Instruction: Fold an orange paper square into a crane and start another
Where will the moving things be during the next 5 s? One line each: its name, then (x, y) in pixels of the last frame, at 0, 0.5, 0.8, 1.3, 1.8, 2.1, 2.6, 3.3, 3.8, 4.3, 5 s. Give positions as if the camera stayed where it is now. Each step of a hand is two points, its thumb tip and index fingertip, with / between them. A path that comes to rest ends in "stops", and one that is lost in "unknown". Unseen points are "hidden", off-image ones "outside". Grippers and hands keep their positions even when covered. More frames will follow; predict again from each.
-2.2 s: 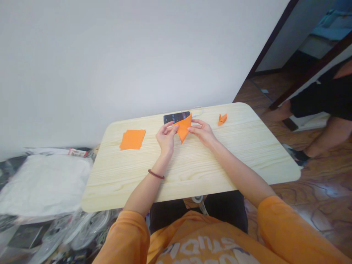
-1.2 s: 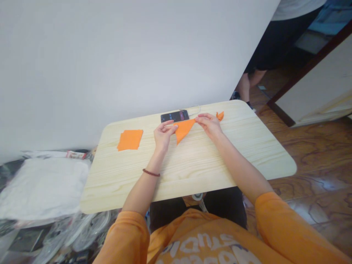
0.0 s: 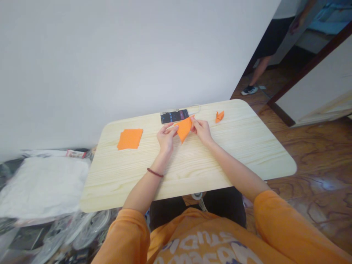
partly folded orange paper: (184, 128) (183, 128) (183, 126) (180, 126) (177, 124) (176, 123) (173, 122) (166, 121) (181, 124) (181, 131) (175, 128)
left hand: (180, 126)/(173, 124) (179, 125)/(172, 124) (176, 125)/(170, 124) (174, 124)/(168, 124) (171, 123)/(165, 123) (169, 124)/(163, 123) (166, 124)/(160, 124) (160, 124)/(155, 124) (175, 125)/(171, 123) (180, 126)/(173, 122) (171, 123)/(165, 121)
right hand: (190, 117)/(191, 129) (187, 120)/(190, 132) (183, 123)/(187, 134) (179, 128)/(184, 137) (176, 131)/(181, 139) (176, 132)/(181, 139) (174, 135)/(180, 139) (174, 139)/(179, 141) (185, 123)/(187, 124) (183, 129)/(186, 130) (184, 126)/(184, 127)

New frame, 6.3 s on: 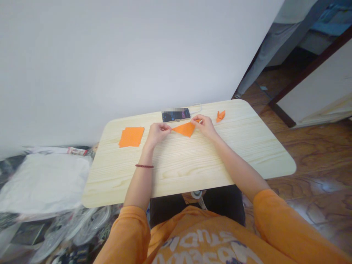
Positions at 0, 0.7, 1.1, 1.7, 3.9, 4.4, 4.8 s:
partly folded orange paper: (185, 129) (180, 129) (179, 129) (181, 123) (182, 128) (183, 127) (182, 131)
left hand: (169, 130)/(170, 130) (174, 126)/(171, 126) (173, 126)/(172, 124) (172, 118)/(175, 123) (178, 136)/(182, 121) (183, 126)/(180, 115) (182, 126)/(176, 119)
right hand: (192, 121)/(192, 122) (193, 121)/(193, 123) (186, 130)/(184, 121) (185, 126)/(186, 128) (184, 133)/(184, 131) (183, 132)/(187, 129) (182, 133)/(187, 130)

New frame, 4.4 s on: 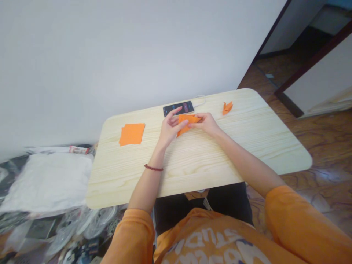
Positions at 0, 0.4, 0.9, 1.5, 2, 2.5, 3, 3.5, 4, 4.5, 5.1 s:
partly folded orange paper: (187, 122) (186, 126) (186, 128) (186, 128) (187, 129) (187, 129) (187, 130) (187, 129) (187, 129) (186, 123) (182, 119)
left hand: (187, 121)/(183, 109) (186, 120)/(179, 113) (187, 121)/(181, 111) (187, 121)/(182, 114) (187, 121)/(184, 119) (187, 122)/(185, 120) (187, 122)/(185, 120) (187, 122)/(185, 121) (188, 122)/(184, 121) (182, 118)/(179, 116) (175, 115)/(170, 116)
right hand: (187, 127)/(191, 124) (186, 128)/(191, 125) (188, 123)/(192, 123) (187, 123)/(192, 124) (187, 123)/(192, 125) (188, 124)/(192, 124) (188, 124)/(191, 125) (188, 124)/(191, 125) (188, 123)/(191, 125) (188, 124)/(190, 111) (186, 122)/(185, 119)

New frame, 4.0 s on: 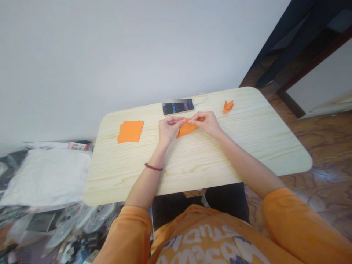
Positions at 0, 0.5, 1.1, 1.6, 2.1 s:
partly folded orange paper: (186, 128) (186, 121) (182, 118) (183, 118) (189, 121)
left hand: (187, 120)/(184, 119) (181, 116)/(178, 113) (174, 113)/(170, 113) (175, 114)/(169, 113) (183, 117)/(177, 114)
right hand: (187, 122)/(190, 123) (187, 122)/(190, 109) (185, 121)/(185, 117) (187, 119)/(188, 119) (189, 117)/(189, 115)

